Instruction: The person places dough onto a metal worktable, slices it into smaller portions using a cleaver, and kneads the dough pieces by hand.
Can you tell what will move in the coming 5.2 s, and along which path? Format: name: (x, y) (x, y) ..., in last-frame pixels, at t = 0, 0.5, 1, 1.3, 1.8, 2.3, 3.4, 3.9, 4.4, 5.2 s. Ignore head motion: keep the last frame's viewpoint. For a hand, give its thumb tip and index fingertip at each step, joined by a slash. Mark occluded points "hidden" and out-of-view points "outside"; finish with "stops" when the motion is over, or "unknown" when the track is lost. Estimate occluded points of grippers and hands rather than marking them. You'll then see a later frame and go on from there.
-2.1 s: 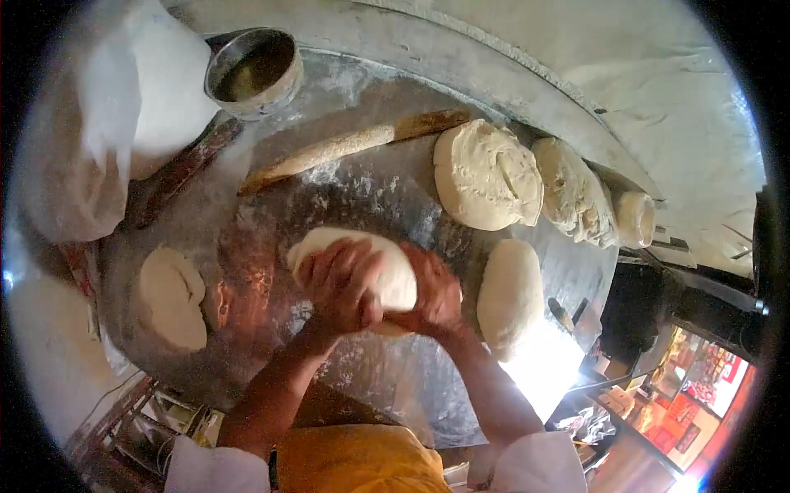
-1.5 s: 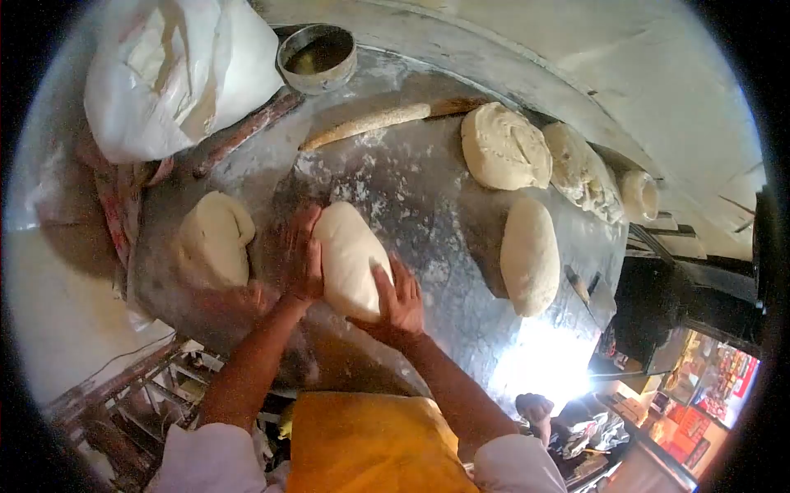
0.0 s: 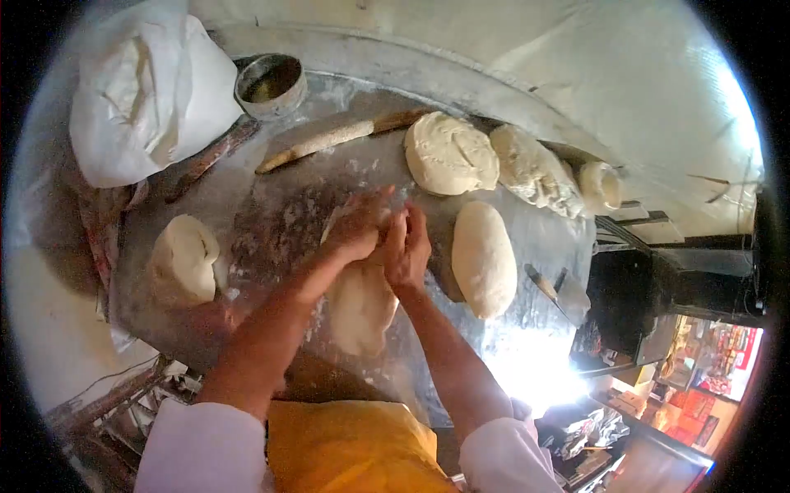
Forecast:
smooth oval dough piece: (362, 286) (356, 303) (365, 260) (354, 312) (361, 232) (362, 285) (365, 230) (375, 268) (331, 287) (358, 300)
left hand: (393, 214)/(387, 203) (382, 327)/(380, 302) (391, 201)/(378, 200) (367, 324)/(362, 295) (378, 188)/(376, 174) (370, 299)/(365, 270) (384, 246)/(381, 221) (365, 227)/(347, 197) (319, 305)/(296, 266) (402, 286)/(394, 242)
right hand: (391, 224)/(403, 207) (376, 324)/(373, 290) (374, 245)/(398, 207) (360, 335)/(373, 303) (375, 206)/(388, 184) (361, 304)/(373, 275) (379, 245)/(393, 224) (355, 319)/(377, 281) (329, 329)/(350, 281) (409, 279)/(405, 267)

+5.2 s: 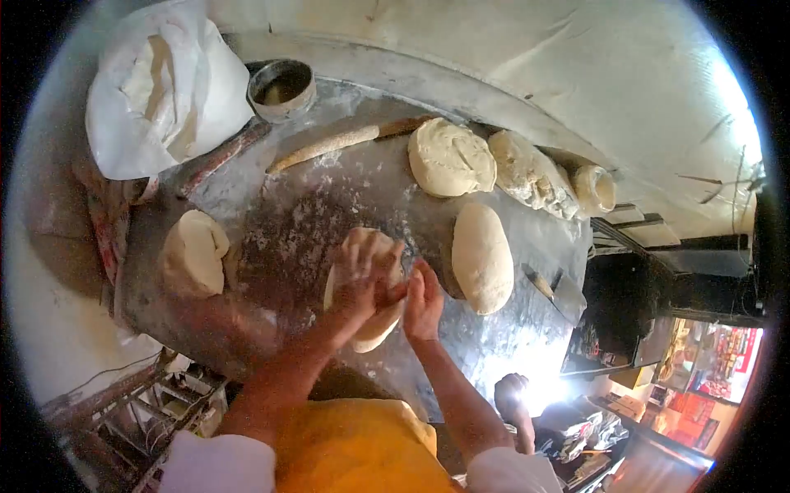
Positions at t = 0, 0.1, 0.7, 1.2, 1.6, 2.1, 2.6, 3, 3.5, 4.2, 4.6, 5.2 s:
smooth oval dough piece: (363, 293) (367, 292) (363, 281) (357, 281) (373, 248) (361, 267) (367, 248) (364, 256) (377, 233) (375, 228) (343, 288) (343, 290)
left hand: (406, 280)/(399, 238) (402, 272)/(403, 237) (405, 233)/(398, 222) (388, 266)/(387, 243) (403, 195)/(388, 193) (375, 264)/(374, 238) (402, 205)/(387, 198) (374, 253)/(375, 231) (402, 185)/(391, 177) (393, 201)/(395, 185) (333, 280)/(319, 241) (305, 257)/(289, 240)
right hand: (412, 273)/(408, 263) (398, 254)/(407, 239) (396, 263)/(414, 238) (382, 269)/(387, 236) (384, 227)/(398, 198) (374, 271)/(381, 249) (373, 252)/(395, 206) (378, 266)/(385, 246) (380, 226)/(401, 185) (377, 231)/(404, 191) (341, 332)/(376, 288) (372, 317)/(388, 296)

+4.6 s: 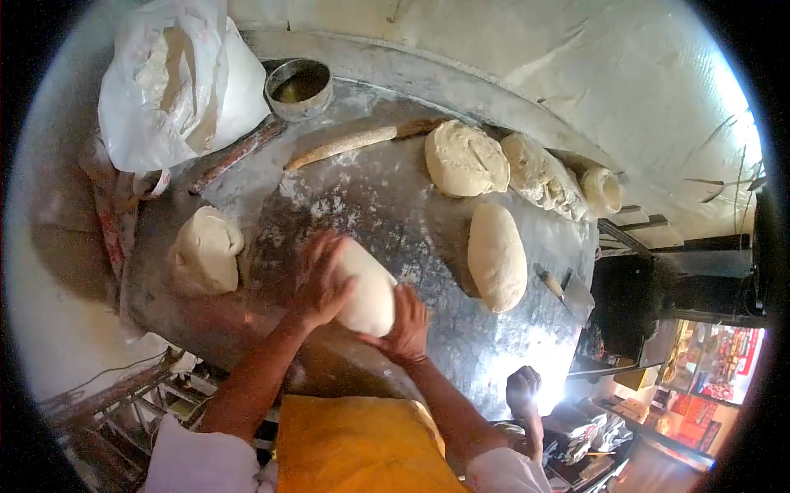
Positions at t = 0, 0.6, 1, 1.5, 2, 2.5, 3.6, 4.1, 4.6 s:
smooth oval dough piece: (360, 286) (359, 288) (402, 231) (396, 216) stops
folded dough piece: (206, 251) (206, 251) (206, 251) (228, 259) (270, 255) (299, 316) (286, 308) (277, 276) (273, 270)
left hand: (354, 277)/(340, 238) (324, 253)/(307, 237) (305, 179)/(304, 150) (209, 249)/(199, 226) (262, 255)/(258, 235) (291, 287)/(275, 268) (287, 300)/(278, 282) (274, 233)/(269, 223) (267, 255)/(255, 233)
right hand: (359, 330)/(396, 285) (392, 314)/(406, 294) (456, 281)/(461, 259) (367, 334)/(372, 318) (294, 294)/(300, 269) (273, 289)/(282, 270) (284, 301)/(282, 276) (269, 278)/(274, 233) (269, 259)/(272, 237)

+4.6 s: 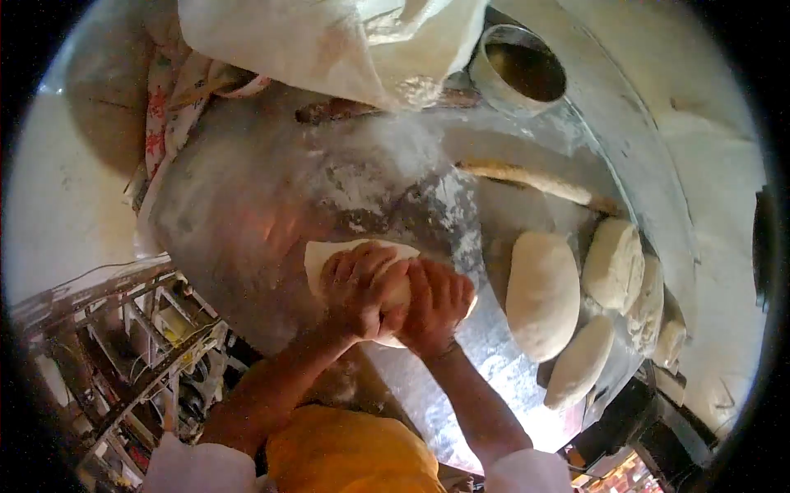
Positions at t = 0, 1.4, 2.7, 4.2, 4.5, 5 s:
folded dough piece: (383, 290) (345, 338) (342, 383) (376, 321) (382, 300) (380, 334)
left hand: (405, 301)/(402, 262) (370, 268)/(361, 232) (343, 294)/(326, 245) (402, 297)/(399, 269) (418, 228)/(407, 203) (385, 323)/(384, 293)
right hand: (396, 291)/(413, 265) (361, 354)/(398, 306) (360, 383)/(370, 342) (380, 303)/(400, 266) (396, 256)/(414, 216) (382, 326)/(393, 303)

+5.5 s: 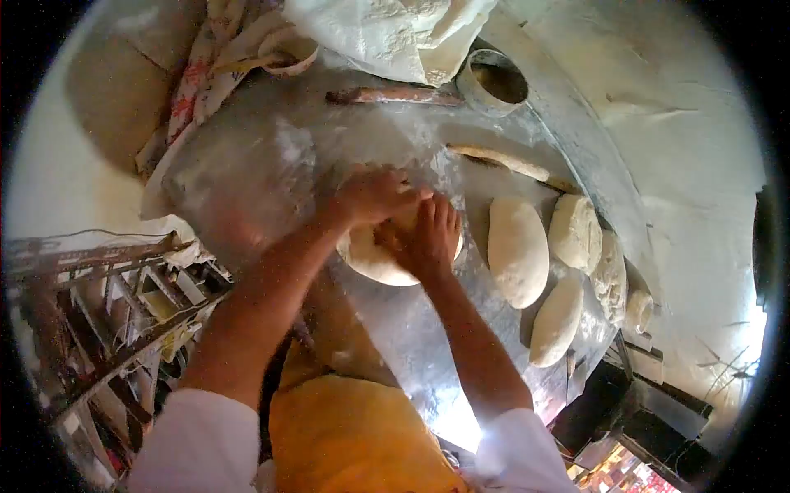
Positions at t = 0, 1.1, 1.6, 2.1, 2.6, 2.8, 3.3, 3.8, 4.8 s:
folded dough piece: (395, 238) (401, 243) (418, 202) (381, 267) (367, 247) (372, 251) (397, 317) (419, 323) (399, 346)
left hand: (410, 188)/(400, 174) (434, 249)/(432, 218) (441, 189)/(440, 165) (360, 267)/(341, 225) (355, 262)/(332, 217) (362, 251)/(338, 205) (391, 328)/(386, 280) (444, 290)/(443, 241) (432, 337)/(430, 312)
right hand: (386, 229)/(419, 195) (407, 274)/(441, 229) (423, 196)/(444, 176) (395, 317)/(428, 275) (365, 283)/(395, 237) (374, 268)/(402, 228) (390, 349)/(430, 320) (439, 318)/(443, 306) (412, 358)/(437, 334)

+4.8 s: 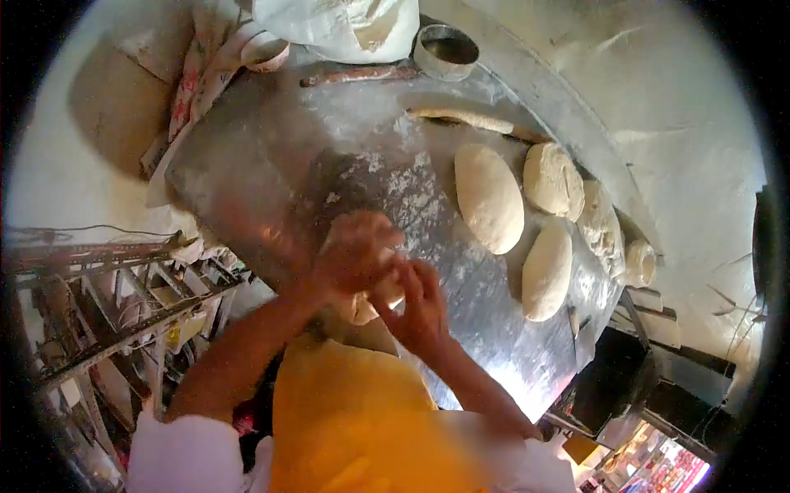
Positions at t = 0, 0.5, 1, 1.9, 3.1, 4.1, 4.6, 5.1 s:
folded dough piece: (364, 277) (372, 216) (380, 251) (363, 226) (385, 210) (352, 234) (355, 223) (379, 237)
left hand: (398, 270)/(394, 245) (405, 190)/(397, 171) (382, 235)/(384, 211) (396, 215)/(388, 187) (397, 227)/(396, 201) (342, 253)/(314, 205) (347, 232)/(327, 188) (371, 199)/(364, 165)
right hand: (379, 290)/(395, 256) (394, 200)/(401, 167) (372, 283)/(394, 240) (371, 264)/(395, 219) (393, 232)/(399, 210) (361, 256)/(392, 206) (357, 247)/(376, 210) (412, 225)/(418, 219)

